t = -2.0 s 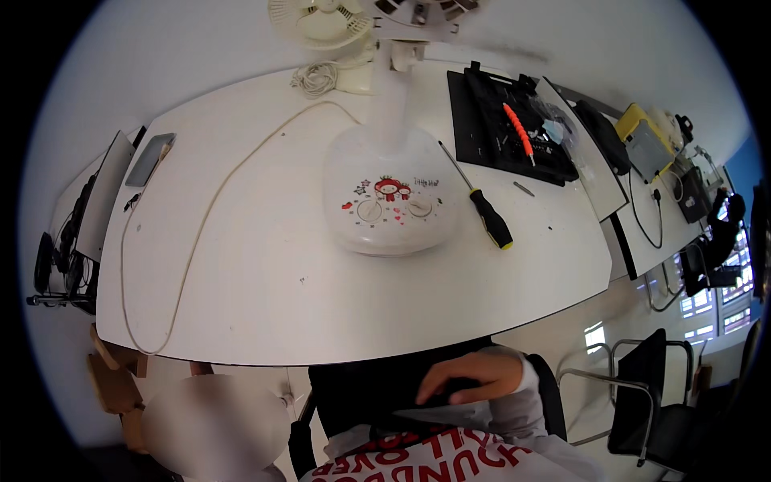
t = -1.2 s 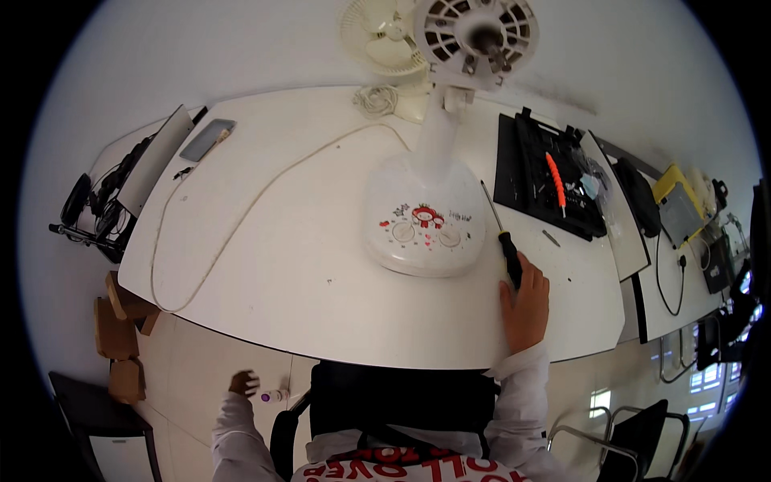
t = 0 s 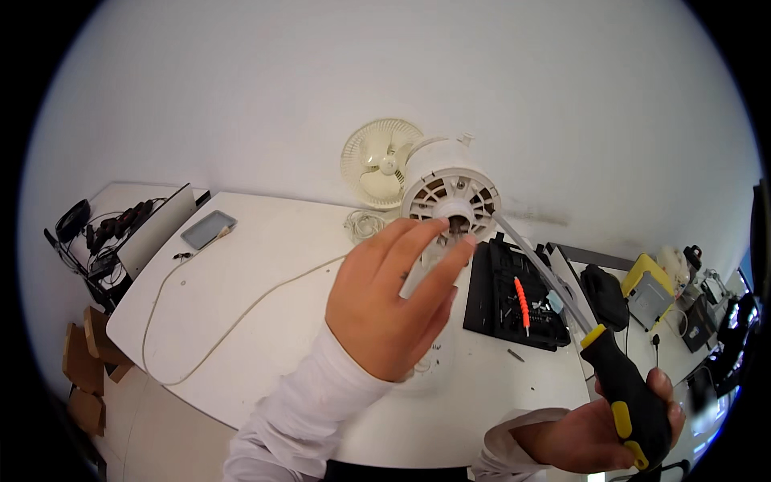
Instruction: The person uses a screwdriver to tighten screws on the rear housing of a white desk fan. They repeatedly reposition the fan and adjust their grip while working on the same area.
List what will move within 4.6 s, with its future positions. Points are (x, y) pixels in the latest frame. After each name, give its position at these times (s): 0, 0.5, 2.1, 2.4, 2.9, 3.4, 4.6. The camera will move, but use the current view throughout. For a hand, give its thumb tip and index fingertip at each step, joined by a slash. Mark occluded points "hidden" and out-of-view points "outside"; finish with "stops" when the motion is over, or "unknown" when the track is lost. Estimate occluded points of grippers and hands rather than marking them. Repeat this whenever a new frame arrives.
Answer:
black and yellow screwdriver: (599, 346) (589, 306) (596, 309) (574, 306) (541, 315) (545, 313) (533, 312)
white desk fan with cartoon base: (437, 241) (438, 223) (434, 227) (434, 227) (432, 231) (431, 231) (425, 234)
left hand: (433, 293)/(469, 243) (441, 295)/(474, 256) (449, 304)/(480, 252) (449, 303)/(480, 252) (449, 299)/(478, 245) (450, 303)/(478, 246) (460, 309)/(485, 230)
right hand: (628, 456)/(679, 394) (645, 427)/(681, 368) (644, 424)/(684, 366) (618, 449)/(675, 391) (569, 457)/(631, 438) (565, 449)/outside (534, 451)/(569, 478)

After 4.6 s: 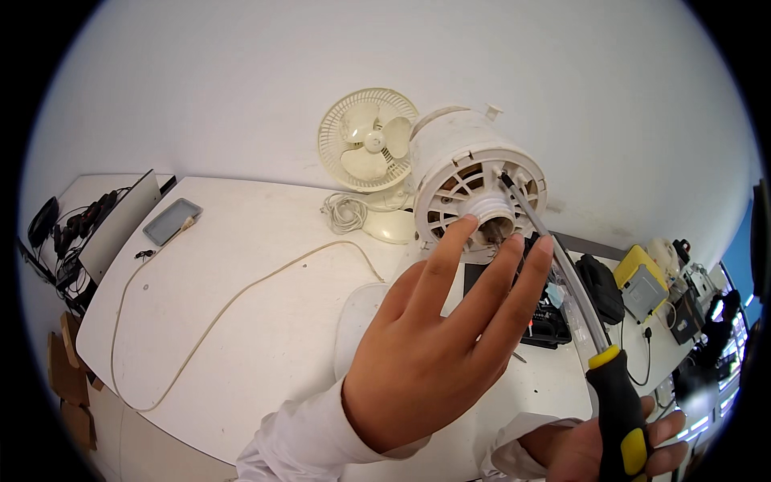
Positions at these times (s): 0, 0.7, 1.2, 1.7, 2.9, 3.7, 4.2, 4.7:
black and yellow screwdriver: (605, 360) (592, 364) (577, 370) (608, 354) (596, 357) (625, 334) stops
white desk fan with cartoon base: (446, 239) (438, 243) (439, 243) (439, 243) (452, 238) (453, 241) (449, 255) (449, 255)

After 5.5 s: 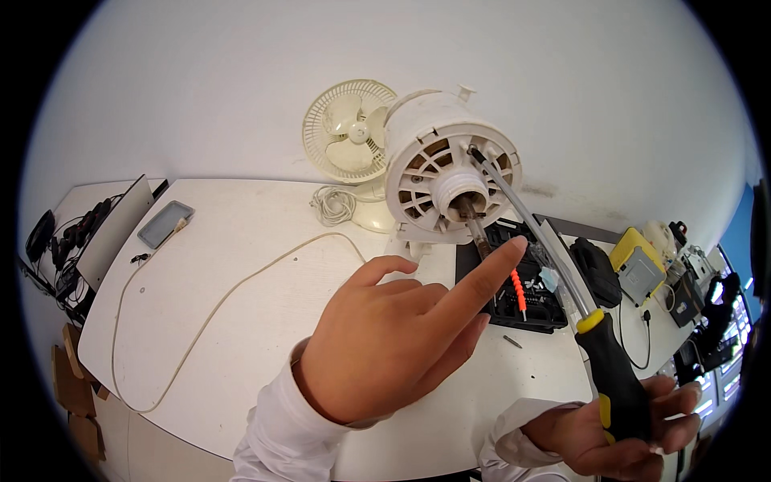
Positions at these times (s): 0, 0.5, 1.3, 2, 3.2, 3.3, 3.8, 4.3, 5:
black and yellow screwdriver: (590, 323) (583, 331) (587, 313) (582, 313) (527, 235) (527, 235) (505, 245) (488, 241) (473, 234)
white desk fan with cartoon base: (418, 241) (418, 241) (418, 241) (402, 245) (393, 214) (392, 215) (399, 219) stops
left hand: (461, 324)/(513, 243) (492, 373)/(551, 296) (547, 433)/(606, 338) (399, 294)/(382, 235) (398, 239)/(374, 199) (396, 239)/(373, 202) (394, 238)/(405, 179) (470, 308)/(511, 261) (477, 293)/(505, 247)

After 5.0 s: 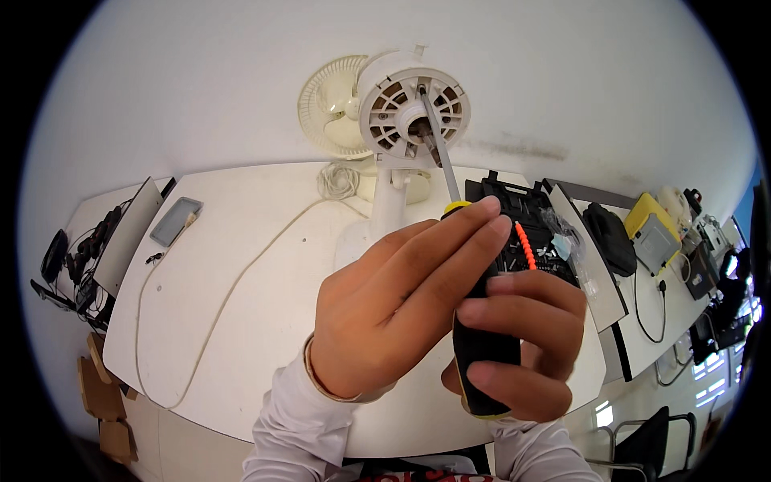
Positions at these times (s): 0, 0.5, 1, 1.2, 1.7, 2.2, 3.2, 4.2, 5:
black and yellow screwdriver: (457, 211) (466, 267) (454, 273) (455, 276) (453, 273) (454, 275) stops
left hand: (466, 272)/(492, 223) (452, 274)/(480, 225) (455, 285)/(475, 218) (456, 286)/(473, 228) (457, 283)/(471, 222) (459, 286)/(474, 227) (456, 288)/(470, 228) (457, 289)/(470, 232) (456, 289)/(475, 234)
right hand: (438, 345)/(455, 362) (433, 340)/(428, 359) (403, 353)/(392, 379) (403, 354)/(389, 389) (402, 351)/(388, 384) (403, 352)/(387, 383) (402, 355)/(385, 385) (398, 367)/(383, 397) (399, 367)/(388, 399)

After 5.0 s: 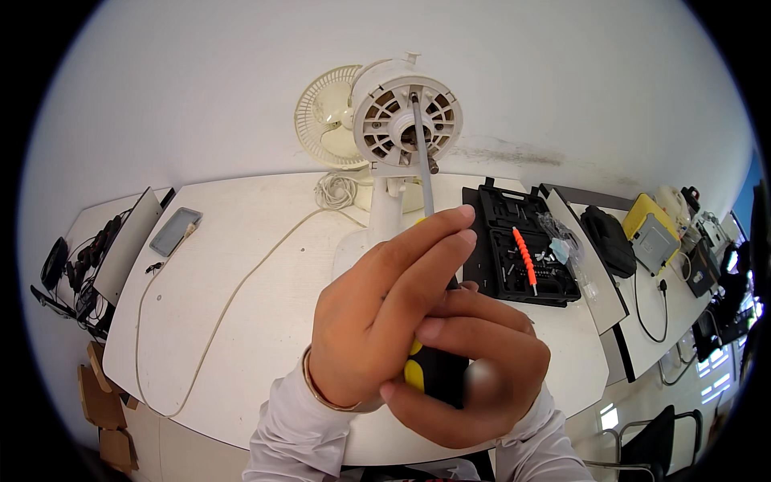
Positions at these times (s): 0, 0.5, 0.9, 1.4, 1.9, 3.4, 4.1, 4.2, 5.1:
black and yellow screwdriver: (448, 281) (446, 278) (447, 284) (452, 253) (445, 234) (460, 227) (453, 226) (453, 228) (461, 226)
left hand: (450, 291)/(465, 235) (449, 292)/(460, 233) (451, 296)/(474, 220) (468, 301)/(492, 226) (446, 305)/(480, 244) (425, 302)/(466, 245) (426, 309)/(470, 235) (423, 306)/(478, 230) (441, 312)/(486, 221)
right hand: (394, 370)/(382, 400) (395, 364)/(377, 399) (396, 357)/(391, 383) (406, 347)/(456, 399) (412, 353)/(409, 392) (415, 343)/(402, 414) (395, 366)/(406, 401) (408, 363)/(411, 405) (419, 363)/(413, 409)

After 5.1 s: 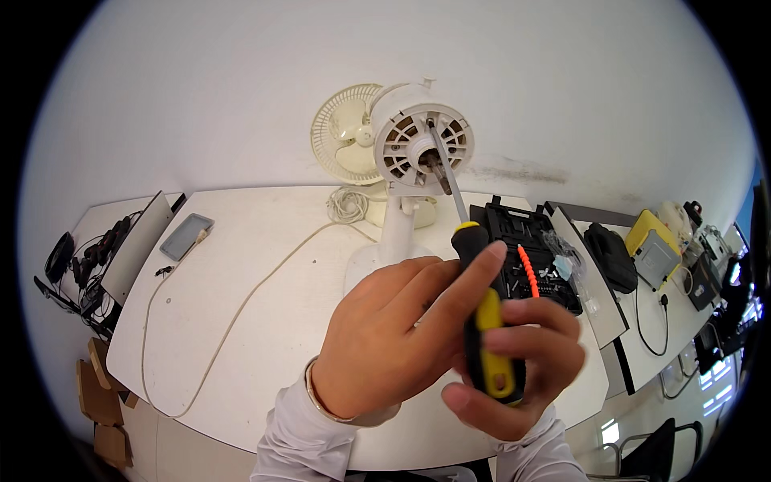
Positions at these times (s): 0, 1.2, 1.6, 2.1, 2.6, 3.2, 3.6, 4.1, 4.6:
black and yellow screwdriver: (472, 246) (513, 235) (519, 239) (548, 260) (682, 248) (682, 247) (685, 249) (685, 251) (673, 243)
white desk fan with cartoon base: (399, 221) (419, 223) (420, 220) (419, 223) (428, 223) (426, 227) (431, 229) (437, 224) (439, 221)
left hand: (450, 323)/(495, 243) (404, 145)/(413, 131) (408, 129)/(422, 116) (413, 120)/(417, 113) (406, 118)/(408, 117) (404, 117)/(405, 111) (409, 114)/(408, 108) (406, 123)/(406, 113) (397, 121)/(400, 115)
right hand: (430, 368)/(428, 405) (477, 336)/(498, 355) (490, 318)/(520, 346) (519, 342)/(554, 383) (672, 290)/(713, 297) (680, 282)/(716, 279) (684, 277)/(715, 277) (676, 273)/(706, 270) (675, 268)/(698, 259)

